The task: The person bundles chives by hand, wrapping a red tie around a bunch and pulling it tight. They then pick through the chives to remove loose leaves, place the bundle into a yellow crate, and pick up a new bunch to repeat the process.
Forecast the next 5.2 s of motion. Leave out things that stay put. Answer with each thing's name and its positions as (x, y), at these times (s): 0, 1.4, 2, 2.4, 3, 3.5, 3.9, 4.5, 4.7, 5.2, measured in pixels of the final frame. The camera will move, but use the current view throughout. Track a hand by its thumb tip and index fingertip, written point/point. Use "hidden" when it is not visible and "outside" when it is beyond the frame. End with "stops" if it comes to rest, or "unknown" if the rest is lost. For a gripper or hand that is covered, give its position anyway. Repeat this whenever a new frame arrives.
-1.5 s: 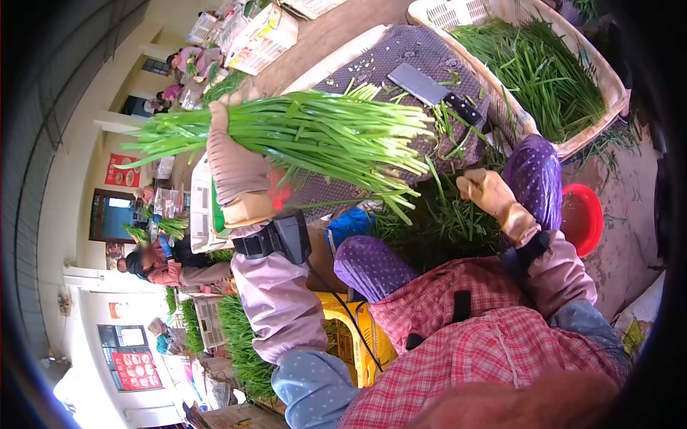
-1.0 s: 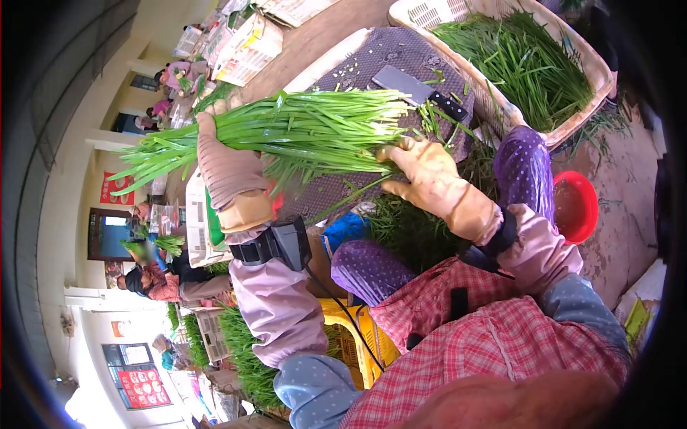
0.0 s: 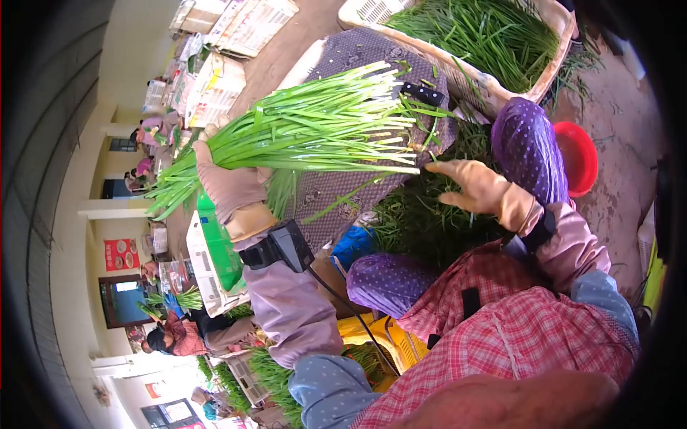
large bunch of green chives: (292, 133) (273, 159) (274, 166) (269, 169) (277, 170) (270, 173) (274, 174) (270, 175) (268, 177) (270, 182)
left hand: (204, 139)/(218, 126) (171, 190)/(174, 168) (167, 198)/(175, 176) (168, 197)/(175, 179) (188, 192)/(188, 175) (172, 202)/(174, 183) (177, 197)/(180, 180) (172, 200)/(179, 186) (174, 205)/(179, 187) (174, 210)/(179, 209)
right hand: (446, 199)/(434, 172) (382, 186)/(361, 185) (368, 181)/(362, 188) (401, 203)/(387, 202) (379, 184)/(370, 190) (397, 198)/(392, 202) (386, 200)/(381, 185) (376, 204)/(374, 192) (384, 198)/(382, 190) (396, 216)/(383, 192)

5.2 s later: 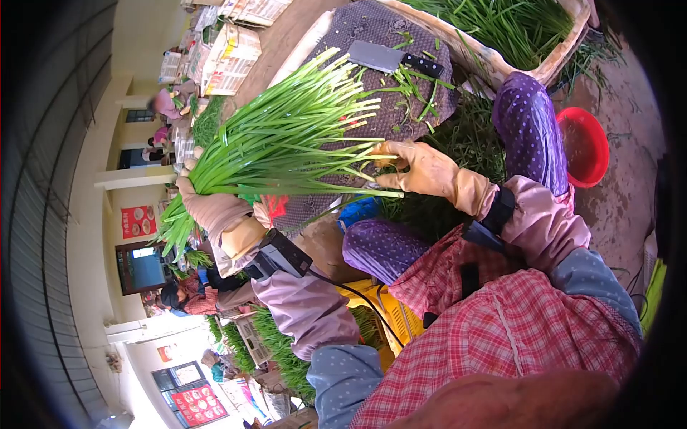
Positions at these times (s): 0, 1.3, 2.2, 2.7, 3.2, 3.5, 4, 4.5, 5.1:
large bunch of green chives: (268, 146) (280, 144) (260, 164) (268, 160) (271, 163) (275, 177) (275, 177) (275, 189) (279, 190)
left hand: (181, 173)/(185, 172) (183, 181)/(184, 168) (169, 191)/(168, 175) (171, 201)/(172, 173) (174, 198)/(177, 185) (182, 200)/(189, 197) (185, 188)/(193, 177) (182, 211)/(190, 207) (196, 202)/(206, 190)
right hand: (383, 181)/(372, 158) (354, 139)/(347, 148) (441, 165)/(441, 167) (383, 170)/(369, 165) (367, 156)/(381, 178) (454, 189)/(451, 165) (374, 164)/(376, 144) (462, 184)/(457, 172) (370, 120)/(357, 129)

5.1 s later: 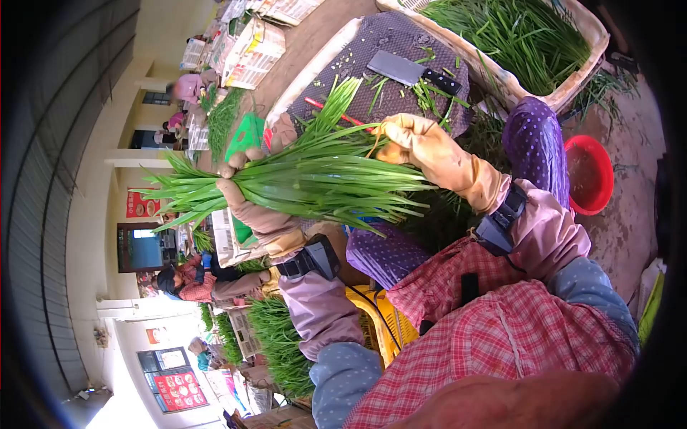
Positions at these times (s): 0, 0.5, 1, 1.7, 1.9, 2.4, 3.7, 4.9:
large bunch of green chives: (298, 182) (282, 199) (282, 210) (294, 207) (291, 201) (304, 199) (283, 208) (282, 207)
left hand: (218, 184)/(228, 174) (197, 219)/(206, 208) (188, 236)/(205, 232) (191, 239)/(211, 240) (188, 238)/(212, 237) (210, 227)/(234, 226) (185, 242)/(198, 239) (189, 230)/(207, 227)
right hand: (389, 127)/(376, 135) (472, 178)/(470, 172) (376, 182)/(378, 172) (464, 148)/(461, 141) (420, 187)/(414, 178) (386, 171)/(382, 181) (387, 168)/(379, 173) (455, 182)/(458, 183)

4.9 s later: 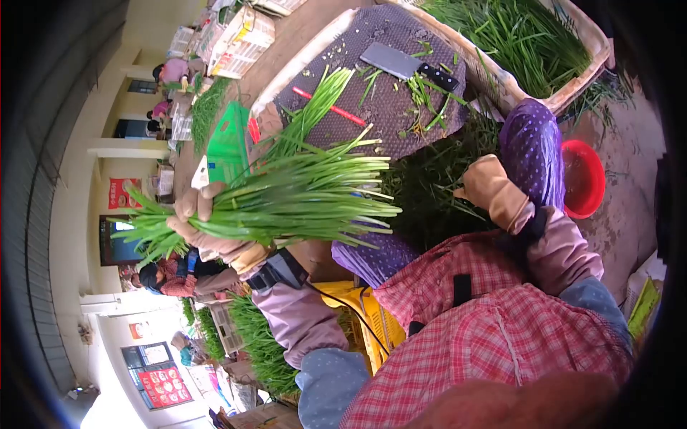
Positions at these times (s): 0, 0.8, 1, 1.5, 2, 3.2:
large bunch of green chives: (266, 202) (248, 197) (248, 197) (252, 122) (236, 110) (267, 106)
left hand: (167, 226)/(186, 222) (140, 213)/(156, 216) (151, 197)/(168, 199) (165, 92)/(181, 88) (157, 67)/(174, 64) (175, 71)/(195, 69)
right hand: (449, 180)/(451, 182) (447, 202)/(448, 193) (428, 188)/(439, 182) (365, 152)/(354, 126) (451, 172)/(439, 162) (395, 160)/(389, 147)

